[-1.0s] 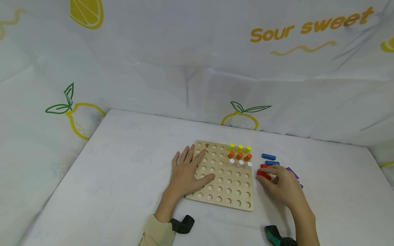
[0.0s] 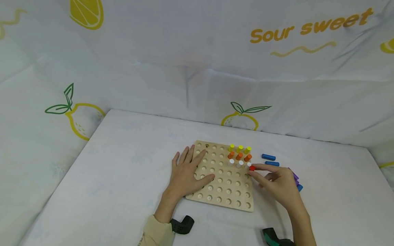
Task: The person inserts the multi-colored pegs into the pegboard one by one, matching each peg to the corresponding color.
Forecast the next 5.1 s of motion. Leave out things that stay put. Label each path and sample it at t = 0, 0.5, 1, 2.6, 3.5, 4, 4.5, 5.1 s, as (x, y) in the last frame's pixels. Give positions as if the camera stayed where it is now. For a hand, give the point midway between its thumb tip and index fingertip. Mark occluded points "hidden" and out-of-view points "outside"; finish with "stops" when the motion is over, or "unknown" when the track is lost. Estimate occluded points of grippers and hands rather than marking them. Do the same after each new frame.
red peg: (251, 169) (244, 168) (235, 170) (231, 171) stops
right hand: (255, 172) (248, 170) (238, 171) (235, 172) (262, 168) (267, 169) stops

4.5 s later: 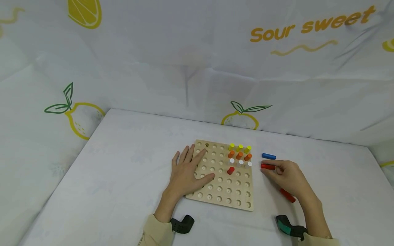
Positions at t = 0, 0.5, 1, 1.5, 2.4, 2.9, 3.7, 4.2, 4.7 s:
red peg: (268, 166) (267, 166) (265, 166) (260, 166) (242, 170) stops
right hand: (268, 169) (266, 169) (266, 168) (265, 168) (247, 172) (244, 173) (243, 174) (246, 173) (263, 182)

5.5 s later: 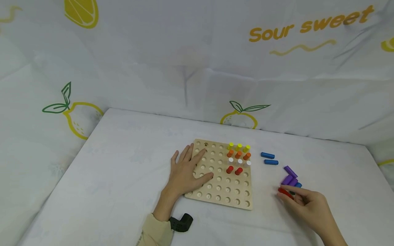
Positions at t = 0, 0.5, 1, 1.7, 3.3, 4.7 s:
red peg: (286, 193) (286, 193) (286, 192) (284, 190) (252, 173) (248, 172)
right hand: (285, 194) (286, 194) (285, 193) (283, 192) (257, 174) (252, 174)

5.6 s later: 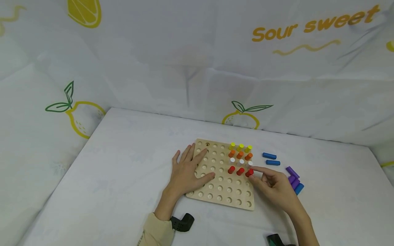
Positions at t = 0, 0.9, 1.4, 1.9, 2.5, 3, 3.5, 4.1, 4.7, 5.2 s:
blue peg: (270, 156) (270, 156) (270, 156) (268, 154) (269, 155) (268, 156) (266, 157) (251, 165) (232, 178) (231, 179)
right hand: (254, 175) (274, 159) (271, 154) (269, 155) (269, 154) (271, 156) (271, 158) (257, 167) (237, 180) (235, 181)

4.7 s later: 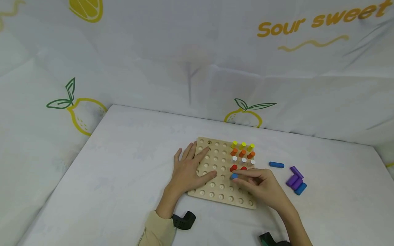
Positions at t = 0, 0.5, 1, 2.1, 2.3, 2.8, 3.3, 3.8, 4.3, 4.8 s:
right hand: (240, 179) (238, 181) (238, 180) (240, 180) (245, 178) (268, 168) (277, 165) stops

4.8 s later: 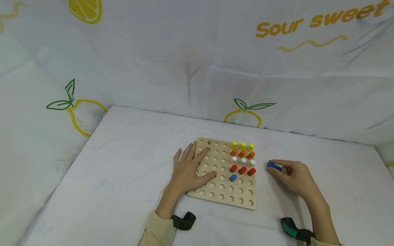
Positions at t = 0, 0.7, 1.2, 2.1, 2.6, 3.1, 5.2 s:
blue peg: (274, 166) (266, 167) (260, 172) (243, 179) stops
right hand: (274, 166) (272, 169) (265, 176) (248, 183) (248, 183) (246, 182) (305, 196)

